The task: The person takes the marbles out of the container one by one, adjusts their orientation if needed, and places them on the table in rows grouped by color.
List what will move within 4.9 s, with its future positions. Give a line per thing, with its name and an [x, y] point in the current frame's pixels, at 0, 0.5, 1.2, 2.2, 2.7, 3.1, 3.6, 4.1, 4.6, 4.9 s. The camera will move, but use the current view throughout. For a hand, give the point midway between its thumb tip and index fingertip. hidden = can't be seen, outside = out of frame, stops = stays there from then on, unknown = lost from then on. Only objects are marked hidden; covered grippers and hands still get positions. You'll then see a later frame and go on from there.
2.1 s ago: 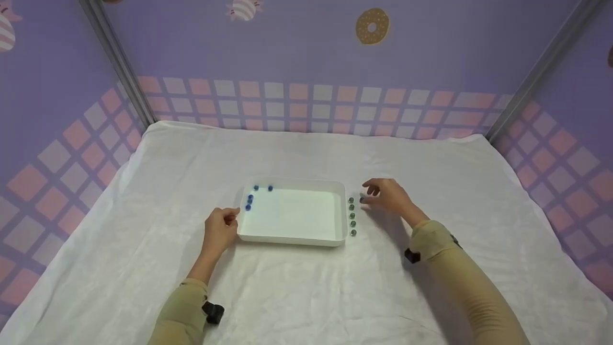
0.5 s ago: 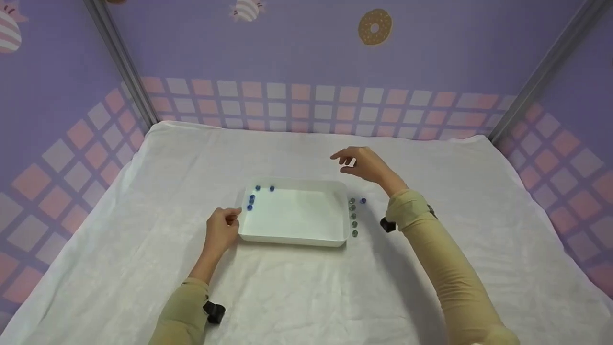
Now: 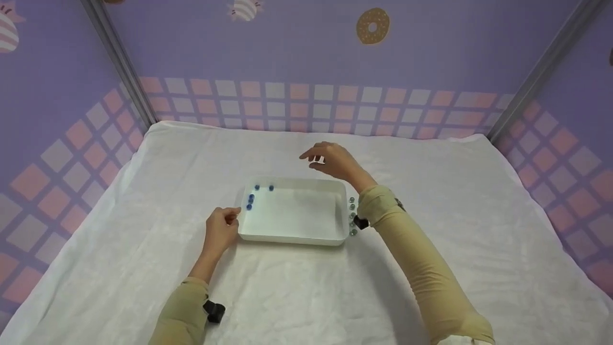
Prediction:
blue glass marble: [271, 188] [271, 188] [271, 188] [271, 188] [272, 186] [273, 184] [275, 181] [294, 173] [317, 169] [332, 168]
right hand: [302, 159] [278, 162] [265, 177] [271, 182] [270, 182] [271, 182] [272, 175] [291, 170] [315, 166] [329, 165]

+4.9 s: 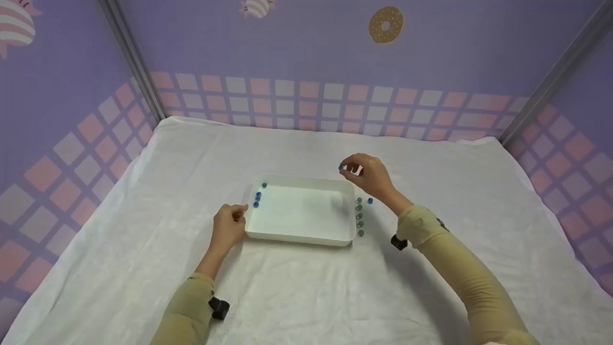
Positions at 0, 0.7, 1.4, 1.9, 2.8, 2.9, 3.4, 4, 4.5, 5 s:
blue glass marble: [341, 168] [365, 182] [371, 201] [371, 205] stops
right hand: [337, 165] [362, 179] [368, 198] [368, 204] stops

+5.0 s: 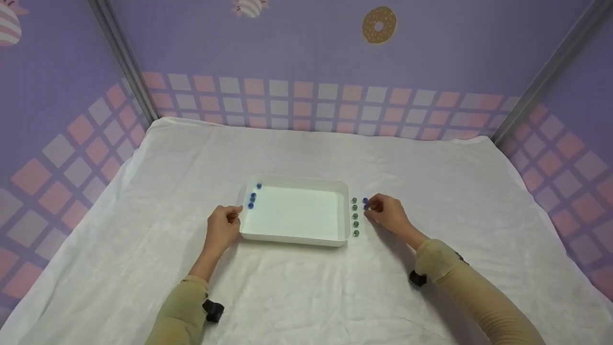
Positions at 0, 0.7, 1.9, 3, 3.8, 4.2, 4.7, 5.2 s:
right hand: [363, 205] [363, 206] [366, 183] [344, 179] [305, 164] [281, 167] [265, 173] [259, 179]

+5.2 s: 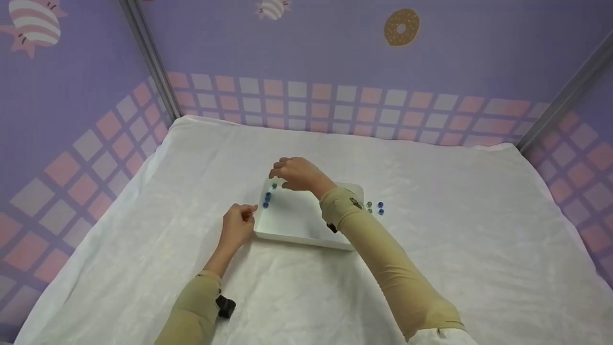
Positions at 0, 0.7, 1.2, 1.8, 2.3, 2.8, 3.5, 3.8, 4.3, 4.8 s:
blue glass marble: [274, 186] [274, 186] [277, 187] [280, 191] [280, 193] [282, 176] [321, 177] [343, 179] [369, 187] [381, 196]
right hand: [274, 179] [274, 184] [276, 184] [279, 188] [278, 189] [279, 174] [318, 175] [340, 177] [364, 185] [377, 194]

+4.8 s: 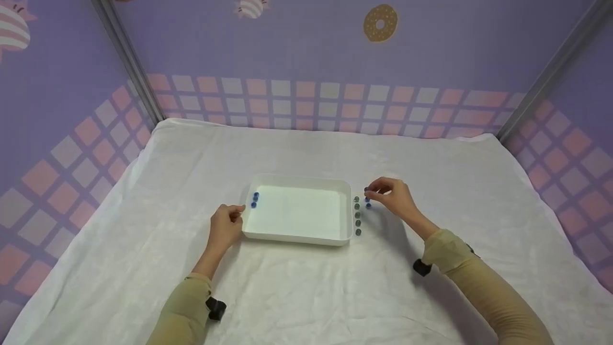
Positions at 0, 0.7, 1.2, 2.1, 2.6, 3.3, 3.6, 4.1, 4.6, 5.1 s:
blue glass marble: [367, 190] [372, 208] [370, 211] stops
right hand: [363, 189] [367, 206] [366, 209] [366, 210] [366, 211] [367, 212] [367, 212] [367, 213] [368, 211] [369, 197]

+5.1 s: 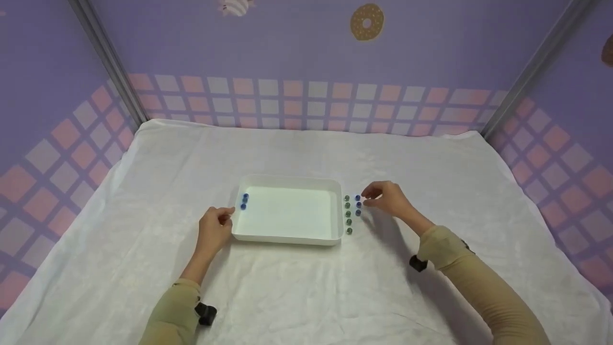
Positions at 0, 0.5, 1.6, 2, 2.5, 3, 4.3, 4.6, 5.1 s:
right hand: [359, 196] [351, 178] [323, 158] [306, 154] [289, 155] [259, 167] [249, 195] stops

